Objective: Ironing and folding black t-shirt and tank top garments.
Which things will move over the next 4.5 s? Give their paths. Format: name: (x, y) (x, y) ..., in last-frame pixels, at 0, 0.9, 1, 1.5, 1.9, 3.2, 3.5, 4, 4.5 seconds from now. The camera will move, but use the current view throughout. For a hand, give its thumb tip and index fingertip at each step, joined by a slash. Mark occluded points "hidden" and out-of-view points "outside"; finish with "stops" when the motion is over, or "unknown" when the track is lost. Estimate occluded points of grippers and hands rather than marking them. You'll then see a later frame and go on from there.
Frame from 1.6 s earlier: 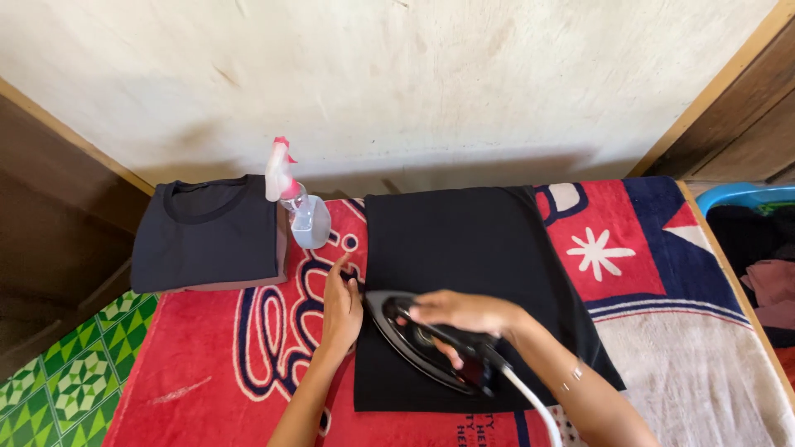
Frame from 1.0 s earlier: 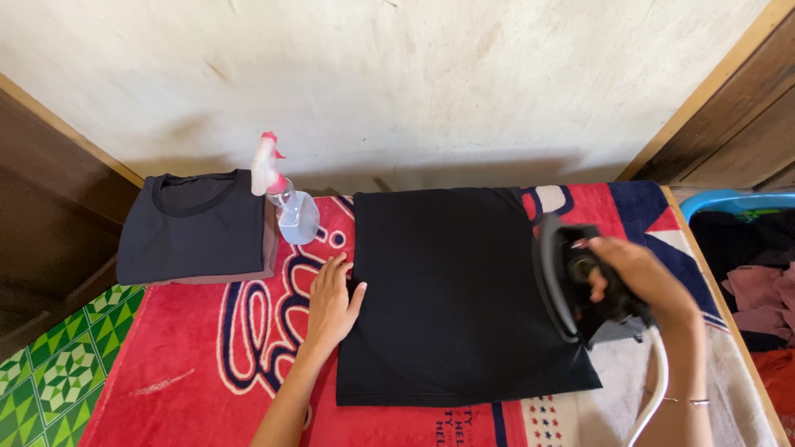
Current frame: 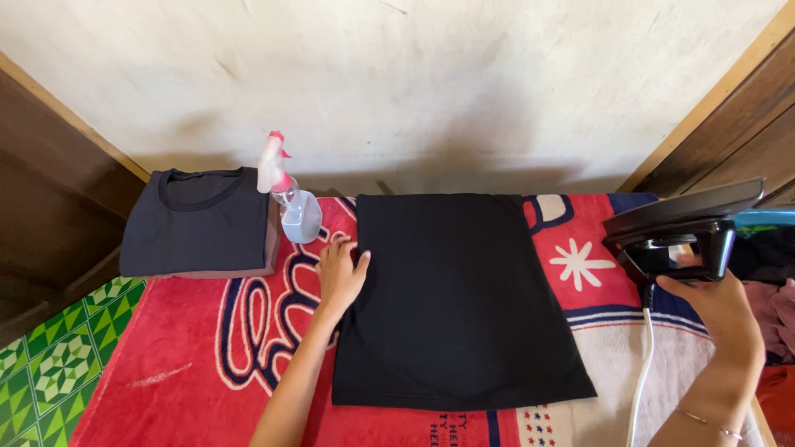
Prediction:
black tank top: (452, 298) (453, 260) (452, 228) (464, 237) (466, 281) (467, 331) (469, 287) (467, 274) (467, 272)
left hand: (367, 255)/(354, 245) (352, 172)/(355, 177) (345, 136)/(351, 144) (353, 291)/(353, 295) (358, 341)/(357, 349) (364, 404)/(364, 391) (377, 246)/(378, 251) (388, 233)/(376, 231) (384, 265)/(363, 255)
right hand: (661, 282)/(674, 267) (535, 184)/(552, 185) (551, 151)/(557, 153) (588, 302)/(585, 298) (570, 350)/(569, 356) (592, 428)/(577, 407) (558, 266)/(564, 259) (547, 247)/(559, 250) (548, 267)/(557, 246)

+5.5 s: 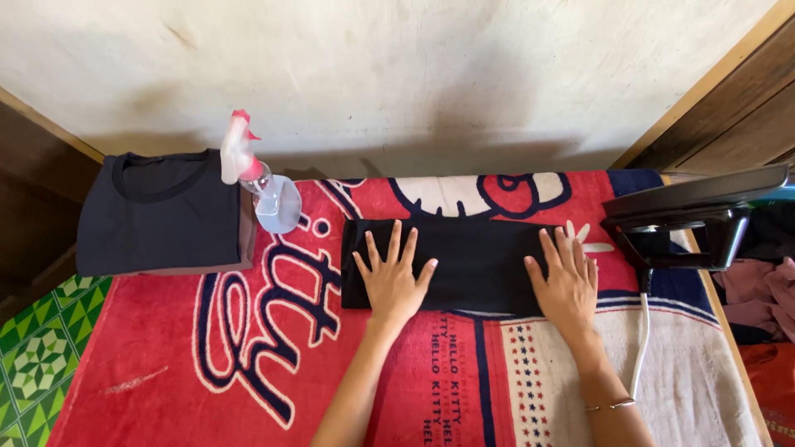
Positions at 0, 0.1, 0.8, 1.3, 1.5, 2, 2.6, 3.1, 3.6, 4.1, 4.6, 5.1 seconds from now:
black tank top: (460, 266) (460, 266) (459, 282) (436, 284) (440, 287) (441, 288) (442, 284) (467, 342) (457, 268) (454, 282) (451, 272) (449, 273)
left hand: (436, 265)/(414, 230) (438, 267)/(413, 232) (542, 338)/(524, 293) (462, 318)/(464, 305) (455, 315)/(449, 295) (439, 333)/(429, 314) (472, 343)/(474, 304) (408, 285)/(427, 277) (416, 301)/(430, 276) (425, 316)/(410, 294) (410, 258)/(399, 275) (433, 260)/(428, 234)
right hand: (525, 262)/(547, 231) (539, 264)/(577, 234) (541, 303)/(543, 256) (493, 292)/(484, 264) (493, 297)/(481, 268) (488, 303)/(471, 273) (524, 283)/(508, 243) (513, 298)/(492, 279) (509, 292)/(486, 282) (500, 309)/(486, 289) (491, 247)/(501, 264) (460, 256)/(458, 236)

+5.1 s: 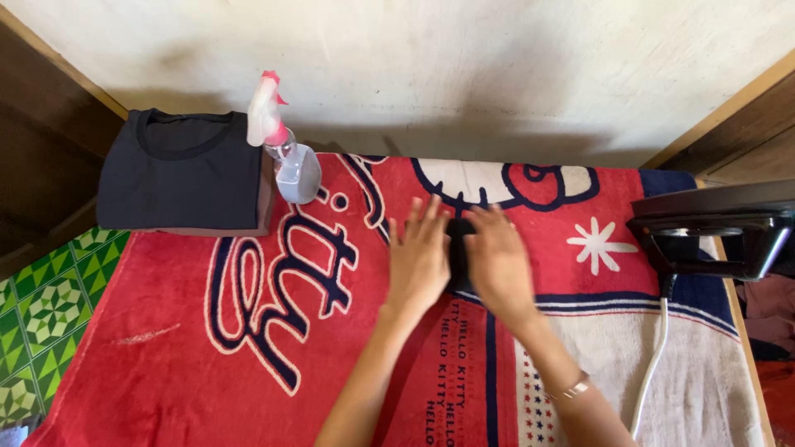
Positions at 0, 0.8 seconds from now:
left hand: (445, 238)/(443, 211) (409, 229)/(407, 217)
right hand: (473, 236)/(474, 215) (785, 254)/(782, 256)

